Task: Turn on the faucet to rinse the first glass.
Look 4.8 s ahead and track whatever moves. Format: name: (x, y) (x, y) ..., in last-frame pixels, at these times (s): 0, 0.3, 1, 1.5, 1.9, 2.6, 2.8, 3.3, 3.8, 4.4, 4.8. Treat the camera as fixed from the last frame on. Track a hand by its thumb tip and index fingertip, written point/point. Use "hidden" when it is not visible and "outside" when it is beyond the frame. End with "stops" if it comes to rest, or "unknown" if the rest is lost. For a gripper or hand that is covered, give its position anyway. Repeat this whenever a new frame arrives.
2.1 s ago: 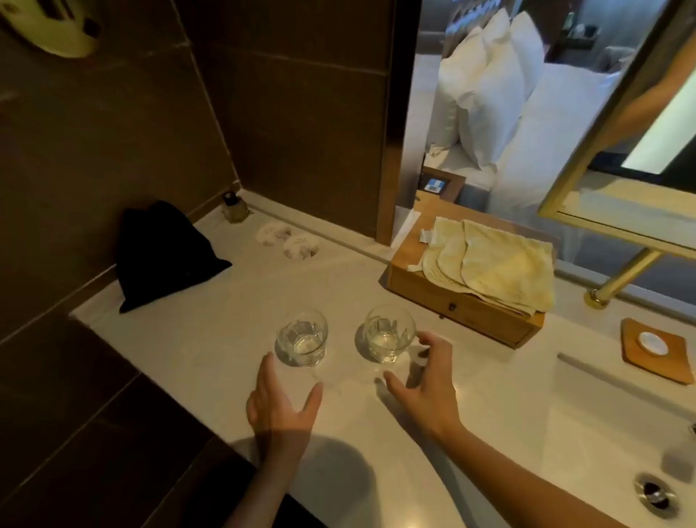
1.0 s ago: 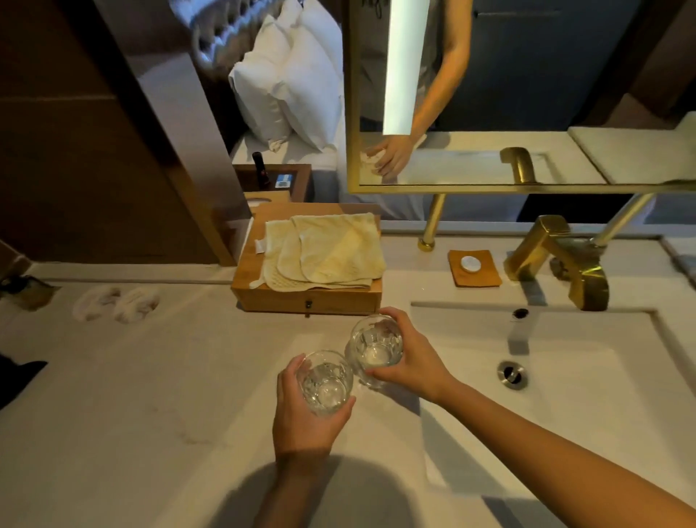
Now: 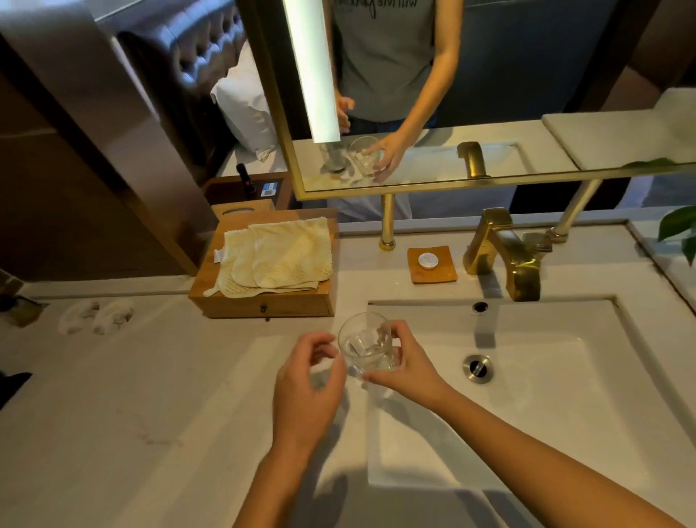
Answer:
clear drinking glass: (367, 343) (463, 357) (496, 340) (508, 324) (503, 326) (508, 330) (511, 328) (505, 324) (503, 330) (507, 333) (505, 336)
left hand: (343, 354)/(338, 336) (463, 371)/(470, 368) (489, 324)/(501, 332) (500, 315)/(515, 319) (505, 323)/(505, 320) (515, 325)/(525, 323) (495, 305)/(515, 317) (519, 311)/(527, 317) (544, 343)/(506, 312) (525, 354)/(503, 317) (527, 356)/(491, 312)
right hand: (360, 376)/(377, 332) (452, 384)/(460, 340) (520, 256)/(513, 251) (523, 257)/(520, 256) (516, 251)/(517, 252) (507, 309)/(495, 315) (501, 317)/(494, 297) (506, 302)/(496, 303) (510, 320)/(488, 331) (500, 340)/(505, 358) (498, 321)/(492, 335)

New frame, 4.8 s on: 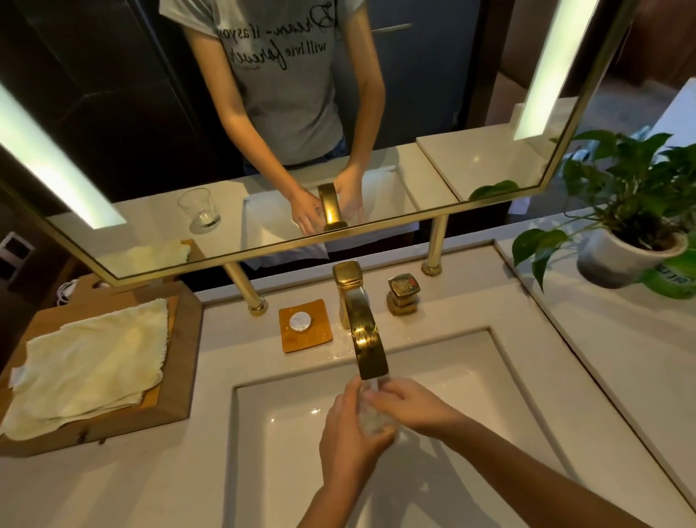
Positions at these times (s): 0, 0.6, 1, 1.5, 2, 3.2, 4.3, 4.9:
left hand: (402, 426)/(365, 376) (390, 396)/(381, 393) (354, 389)/(361, 392) (357, 385)/(363, 392) (363, 382)/(368, 383) (397, 425)/(407, 392) (384, 380)/(395, 387) (372, 372)/(394, 402)
right hand: (360, 396)/(362, 410) (379, 379)/(377, 399) (362, 387)/(361, 400) (352, 404)/(343, 399) (366, 383)/(361, 396) (396, 371)/(377, 390) (399, 377)/(391, 385) (397, 385)/(375, 407)

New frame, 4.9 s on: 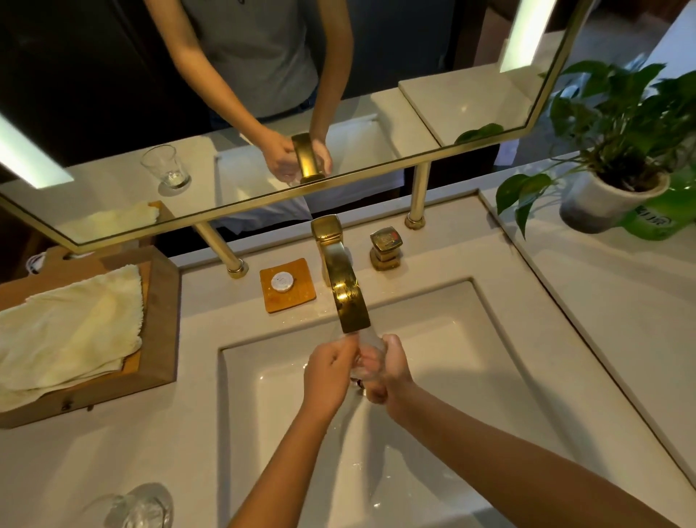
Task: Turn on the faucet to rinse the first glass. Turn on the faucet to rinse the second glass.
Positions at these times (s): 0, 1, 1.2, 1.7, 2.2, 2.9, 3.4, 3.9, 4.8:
clear drinking glass: (365, 359) (375, 368) (376, 369) (376, 389) (412, 381) (475, 254) (472, 230) (485, 234) (483, 225)
left hand: (355, 326)/(378, 353) (361, 353)/(383, 356) (368, 354)/(384, 358) (360, 390)/(390, 396) (392, 390)/(408, 392) (499, 265)/(515, 257) (505, 227)/(500, 236) (522, 240)/(505, 198) (358, 428)/(321, 382)
right hand: (381, 337)/(359, 359) (373, 246)/(370, 219) (380, 270)/(373, 232) (357, 433)/(360, 365) (404, 405)/(423, 368) (477, 271)/(489, 238) (488, 239)/(500, 219) (492, 248)/(503, 224) (365, 408)/(354, 358)

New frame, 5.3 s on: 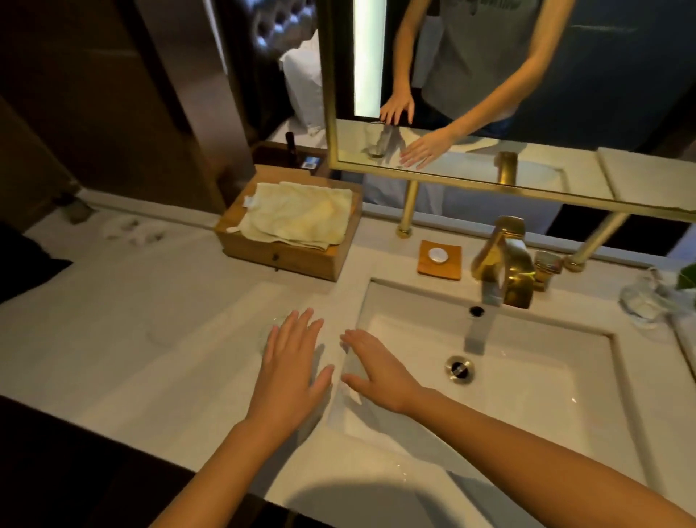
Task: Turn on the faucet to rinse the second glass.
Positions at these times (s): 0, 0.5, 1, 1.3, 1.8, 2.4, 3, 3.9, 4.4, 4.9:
clear drinking glass: (278, 335) (299, 340) (395, 339) (459, 348) (495, 339) (505, 334) (484, 338) (497, 345) stops
left hand: (334, 360)/(323, 317) (309, 352)/(319, 341) (392, 354)/(400, 346) (475, 359)/(473, 352) (509, 337)/(512, 345) (522, 323)/(519, 330) (488, 317)/(500, 338) (510, 324)/(517, 332) (526, 334)/(524, 341) (514, 335)/(514, 344)
right hand: (339, 372)/(343, 331) (300, 363)/(305, 340) (383, 365)/(396, 333) (453, 368)/(465, 342) (550, 269)/(556, 254) (528, 260)/(521, 254) (493, 319)/(488, 324) (507, 331)/(486, 340) (514, 335)/(495, 342) (518, 324)/(501, 334)

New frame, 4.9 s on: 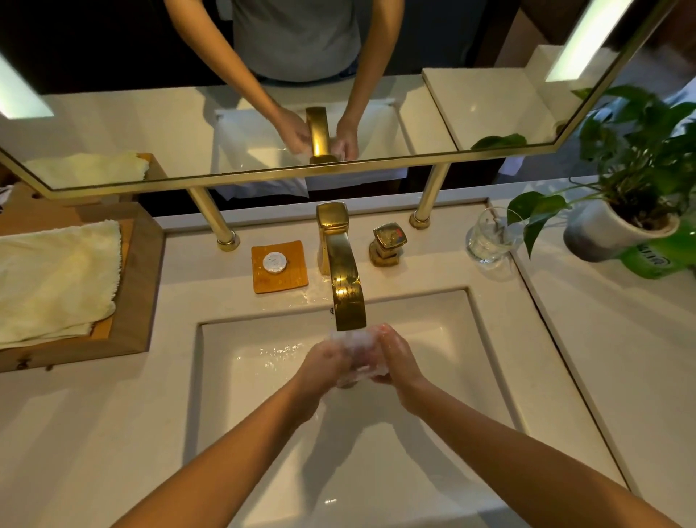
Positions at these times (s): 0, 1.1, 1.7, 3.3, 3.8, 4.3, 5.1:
clear drinking glass: (359, 354) (346, 344) (350, 361) (358, 374) (343, 375) (345, 364) (350, 360)
left hand: (368, 345)/(373, 350) (376, 340)/(374, 347) (345, 376)/(345, 367) (350, 388)/(349, 388) (338, 389)/(342, 388) (351, 383)/(351, 376) (344, 334)/(359, 346)
right hand: (373, 324)/(362, 337) (365, 328)/(343, 347) (354, 341)/(345, 375) unknown

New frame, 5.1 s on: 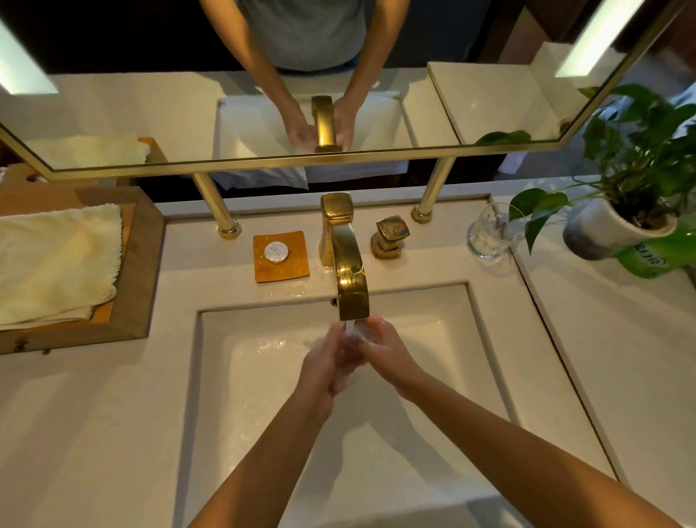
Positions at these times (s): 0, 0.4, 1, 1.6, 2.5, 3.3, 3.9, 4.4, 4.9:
clear drinking glass: (350, 351) (354, 342) (357, 352) (358, 363) (393, 402) (451, 359) (442, 255) (442, 244) (441, 237)
left hand: (344, 324)/(358, 337) (342, 332)/(359, 341) (344, 337)/(367, 352) (341, 342)/(363, 361) (374, 395)/(398, 402) (452, 357)/(453, 350) (466, 263)/(463, 260) (457, 263)/(459, 267) (462, 248)/(457, 255)
right hand: (340, 331)/(339, 324) (340, 316)/(339, 327) (385, 241)/(370, 216) (366, 281)/(363, 251) (388, 434)/(379, 370) (450, 385)/(441, 341) (440, 283)/(455, 242) (456, 265)/(458, 240) (443, 264)/(454, 233)

